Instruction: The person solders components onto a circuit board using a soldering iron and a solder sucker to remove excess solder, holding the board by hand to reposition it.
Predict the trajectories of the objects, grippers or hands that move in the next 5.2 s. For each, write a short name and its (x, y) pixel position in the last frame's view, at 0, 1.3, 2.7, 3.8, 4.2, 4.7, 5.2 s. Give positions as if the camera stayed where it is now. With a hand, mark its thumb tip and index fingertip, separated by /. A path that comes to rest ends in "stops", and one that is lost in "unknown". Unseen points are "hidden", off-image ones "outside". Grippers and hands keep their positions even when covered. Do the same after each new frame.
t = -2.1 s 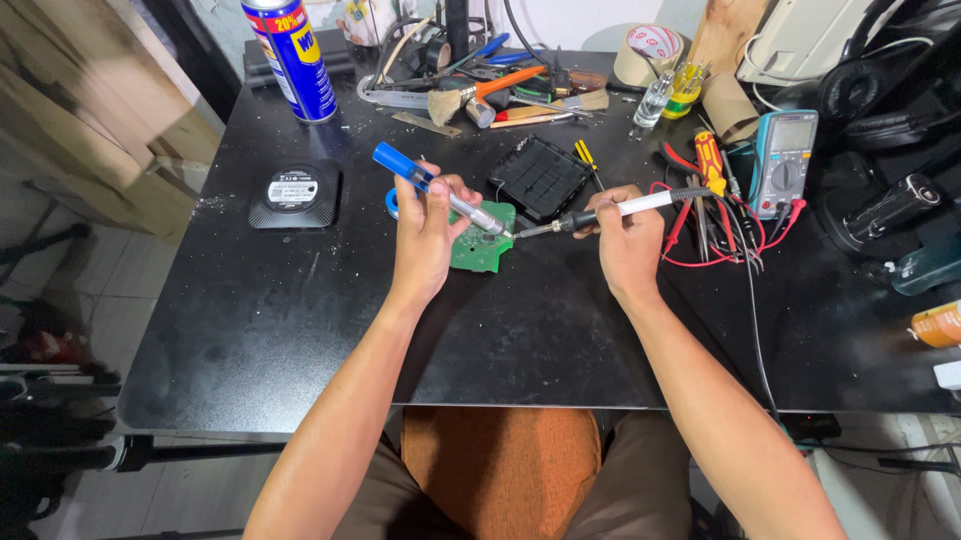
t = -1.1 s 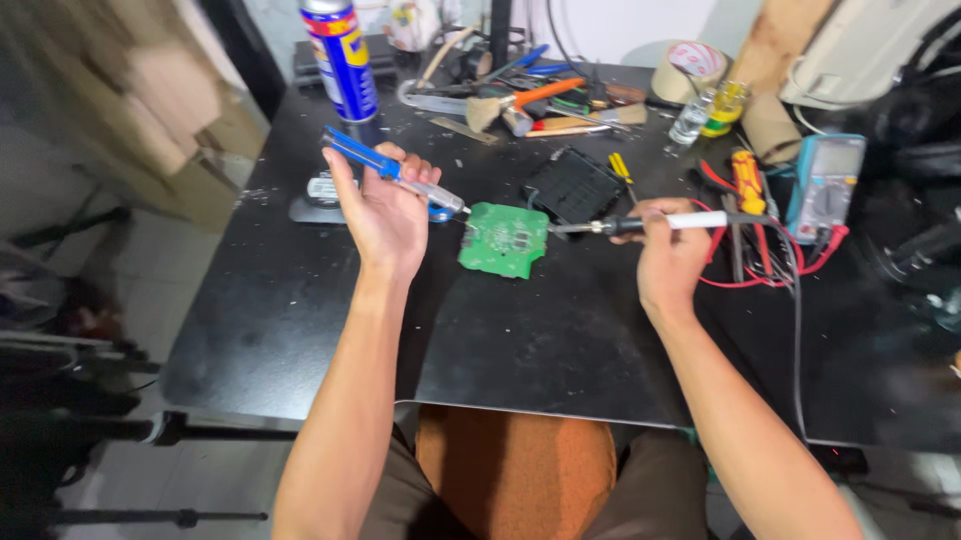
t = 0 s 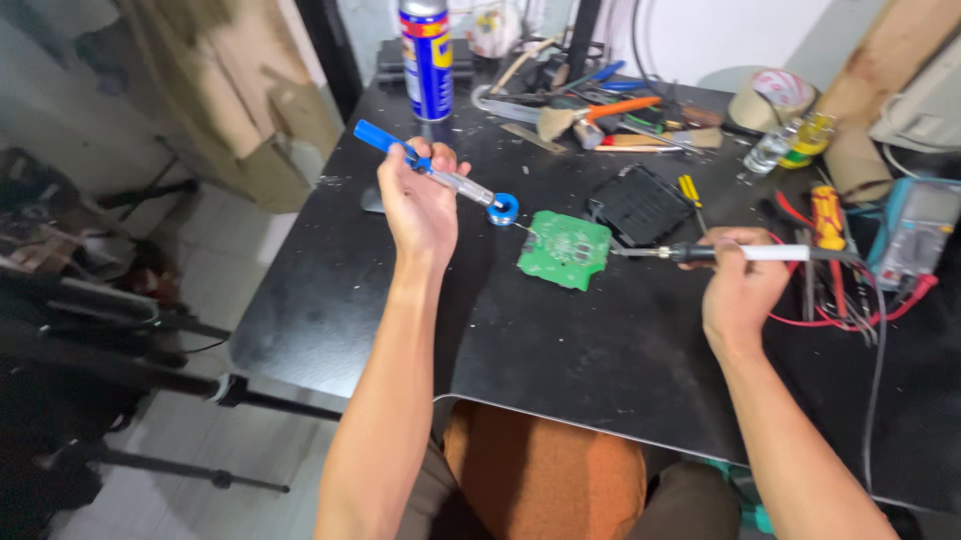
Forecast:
white-handled soldering iron: (718, 253) (707, 257) (707, 255) (715, 232) (702, 227) (705, 215) (669, 209)
blue and silver solder sucker: (431, 168) (546, 201) (564, 205) (475, 187) (463, 223) stops
green circuit board: (565, 249) (565, 249) (565, 249) (565, 249) (573, 244) (594, 219) (587, 221)
left hand: (394, 149)/(421, 157) (537, 187)/(542, 184) (565, 202)/(563, 202) (489, 199)/(472, 179) (581, 275)/(575, 204) (620, 275)/(603, 175) (618, 276)/(591, 177)
right hand: (727, 238)/(716, 240) (703, 244)/(700, 245) (702, 245)/(699, 246) (714, 222)/(703, 214) (696, 223)/(697, 205) (652, 224)/(689, 201) (617, 224)/(643, 201)

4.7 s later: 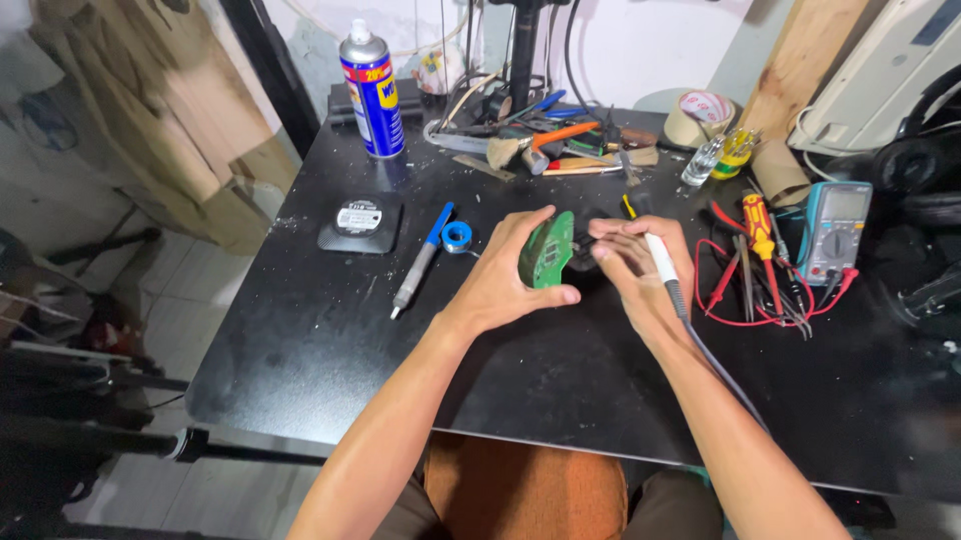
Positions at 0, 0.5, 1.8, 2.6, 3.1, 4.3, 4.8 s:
white-handled soldering iron: (649, 240) (616, 236) (623, 230) (630, 235) (676, 240) (658, 252) (652, 255)
green circuit board: (548, 251) (542, 250) (545, 253) (534, 264) stops
blue solder wire spool: (456, 237) (456, 237) (456, 237) (456, 237) (474, 244) (521, 222) (522, 224)
left hand: (577, 302)/(552, 208) (576, 303)/(542, 211) (578, 303)/(547, 219) (567, 314)/(518, 224) (473, 265)/(479, 229) (520, 245)/(531, 207) (521, 245)/(535, 209)
right hand: (602, 251)/(633, 228) (570, 253)/(592, 230) (574, 256)/(603, 226) (624, 231)/(613, 216) (673, 223)/(655, 225) (659, 238)/(642, 243) (649, 241)/(635, 244)

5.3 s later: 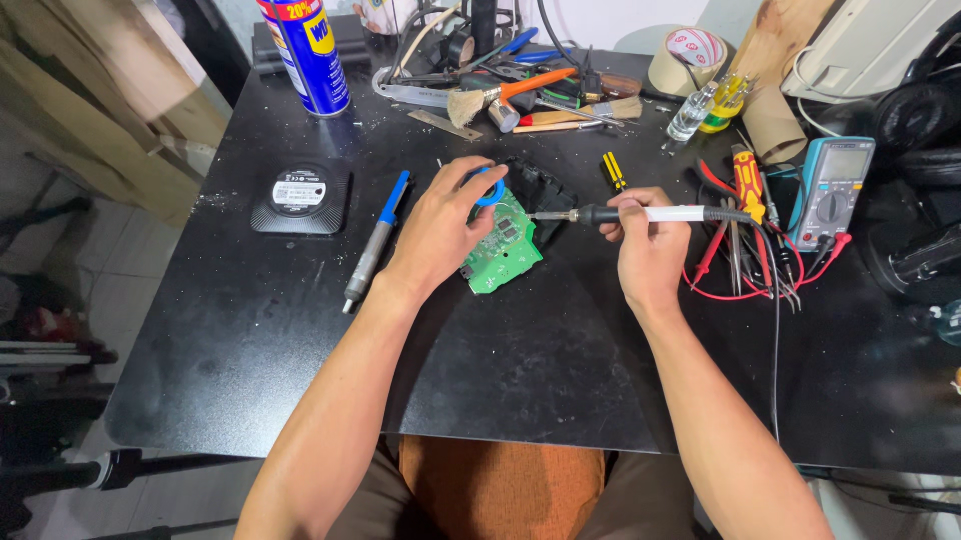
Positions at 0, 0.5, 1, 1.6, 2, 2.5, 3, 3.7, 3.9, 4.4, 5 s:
blue solder wire spool: (488, 187) (491, 190) (491, 192) (486, 193) (490, 194) (486, 192) (485, 193) (485, 193) (486, 192) (488, 194) (439, 187)
left hand: (488, 211)/(503, 169) (492, 215)/(506, 173) (494, 216)/(506, 174) (492, 214)/(497, 175) (494, 213)/(503, 175) (492, 214)/(500, 176) (492, 214)/(500, 175) (494, 212)/(498, 174) (495, 212)/(499, 176) (494, 213)/(500, 174) (451, 201)/(442, 164)
right hand: (627, 201)/(614, 203) (629, 202)/(614, 204) (630, 202)/(615, 205) (632, 208)/(618, 211) (633, 208)/(618, 213) (633, 209)/(619, 211) (632, 208)/(618, 213) (630, 210)/(616, 214) (631, 210)/(617, 213) (629, 210)/(615, 213) (637, 198)/(630, 187)

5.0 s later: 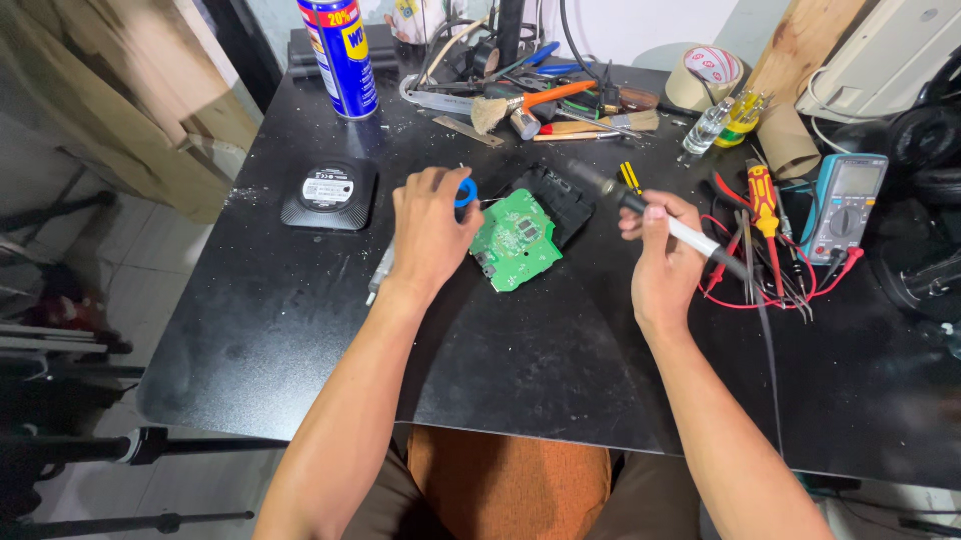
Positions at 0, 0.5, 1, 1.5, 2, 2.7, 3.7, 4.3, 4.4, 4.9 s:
white-handled soldering iron: (656, 218) (640, 213) (619, 216) (636, 207) (636, 202) (693, 197) (686, 224) (685, 242) stops
green circuit board: (515, 240) (515, 240) (532, 245) (551, 227) (572, 214) (555, 254) (521, 261) (529, 273) stops
blue solder wire spool: (464, 192) (461, 209) (438, 208) stops
left hand: (474, 206)/(467, 171) (485, 206)/(473, 185) (521, 247)/(498, 214) (549, 239)/(508, 224) (566, 244)/(566, 234) (539, 221)/(552, 213) (528, 216)/(524, 193) (537, 229)/(532, 209) stops
right hand: (655, 208)/(649, 198) (619, 213)/(621, 196) (571, 243)/(599, 200) (572, 238)/(624, 190) (566, 245)/(622, 187) (692, 190)/(687, 170) (686, 207)/(669, 216) (683, 227)/(666, 231) stops

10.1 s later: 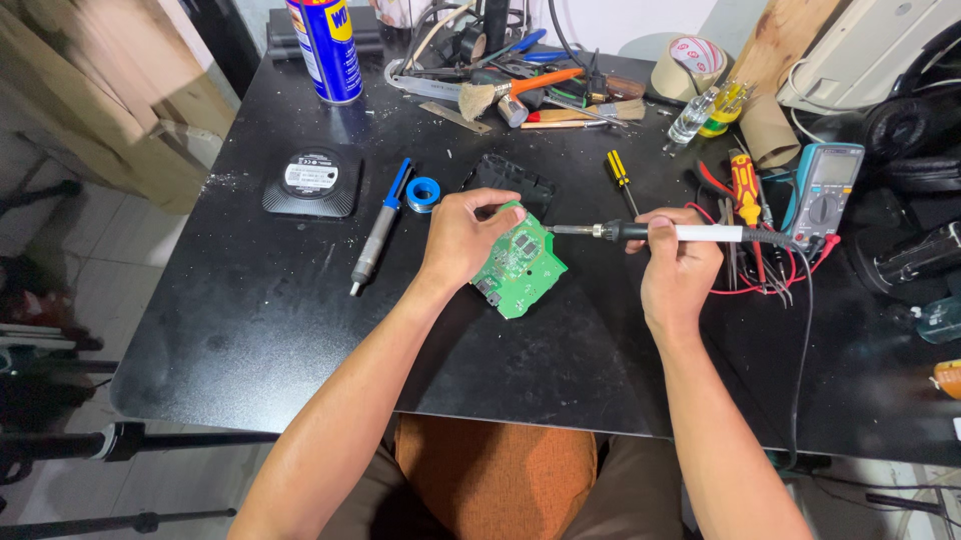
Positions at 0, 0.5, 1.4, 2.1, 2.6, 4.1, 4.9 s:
white-handled soldering iron: (662, 233) (668, 232) (671, 229) (668, 231) (667, 231) (666, 229) (691, 226)
right hand: (658, 216)/(642, 223) (665, 215)/(647, 226) (670, 208)/(654, 221) (664, 210)/(648, 224) (663, 212)/(647, 223) (664, 207)/(648, 222) (694, 206)/(676, 219)

